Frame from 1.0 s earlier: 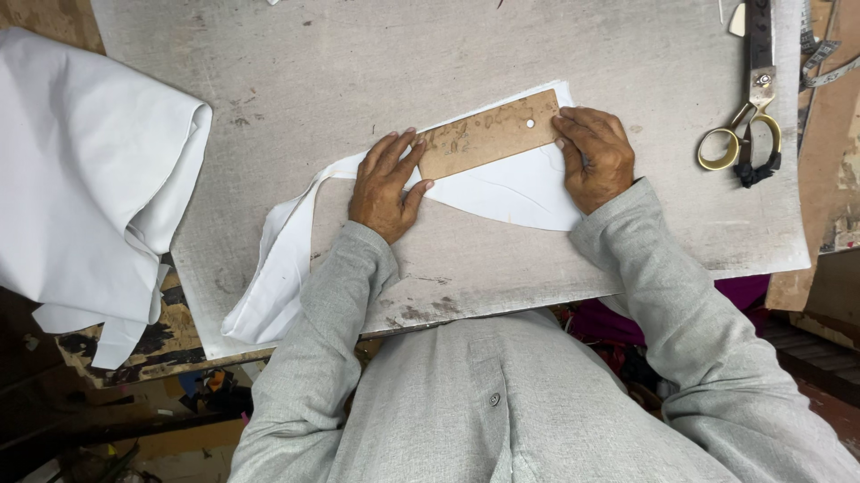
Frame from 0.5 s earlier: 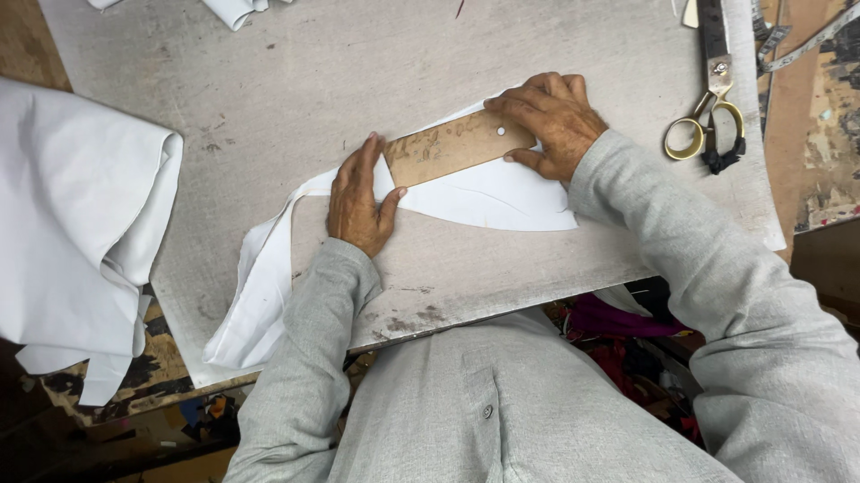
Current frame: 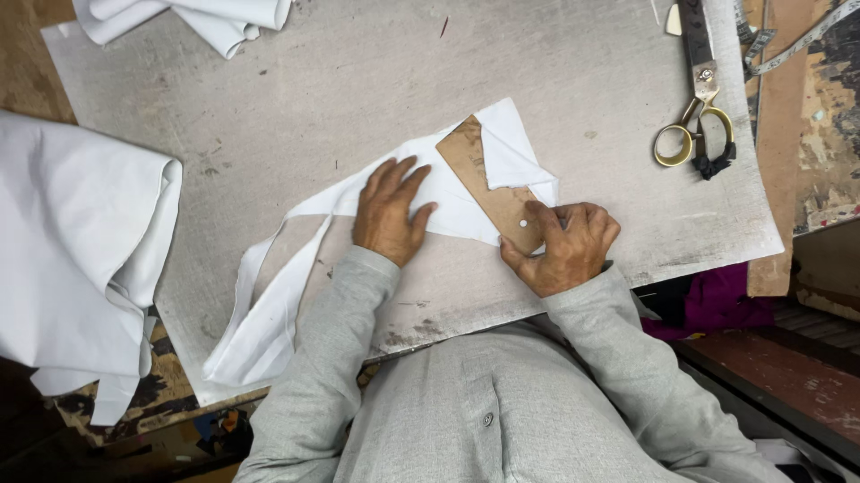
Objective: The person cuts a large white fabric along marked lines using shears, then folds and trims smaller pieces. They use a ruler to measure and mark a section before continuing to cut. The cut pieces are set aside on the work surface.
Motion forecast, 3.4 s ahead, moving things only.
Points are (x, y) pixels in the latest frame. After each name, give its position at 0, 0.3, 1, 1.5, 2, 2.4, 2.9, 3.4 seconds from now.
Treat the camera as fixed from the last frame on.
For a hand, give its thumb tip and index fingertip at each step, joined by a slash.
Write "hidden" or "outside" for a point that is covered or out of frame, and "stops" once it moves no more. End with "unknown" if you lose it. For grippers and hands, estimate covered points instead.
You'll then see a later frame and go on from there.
brown cardboard ruler: (490, 185) (502, 157) (576, 81) (576, 81) (578, 82) (500, 179) (508, 176) (671, 101)
tapered white fabric piece: (443, 195) (445, 186) (445, 180) (441, 180) (431, 175) (405, 181) (401, 182) (417, 179)
left hand: (435, 208)/(425, 167) (406, 183)/(380, 146) (350, 204)/(339, 196) (340, 197)/(319, 179) (532, 239)/(530, 167) (491, 206)/(443, 114) (485, 200)/(471, 122) (474, 199)/(510, 145)
right hand: (504, 241)/(530, 206) (534, 203)/(547, 175) (531, 151)/(539, 141) (536, 150)/(544, 134) (580, 164)/(614, 119) (519, 256)/(533, 218) (518, 253)/(535, 219) (708, 174)/(677, 164)

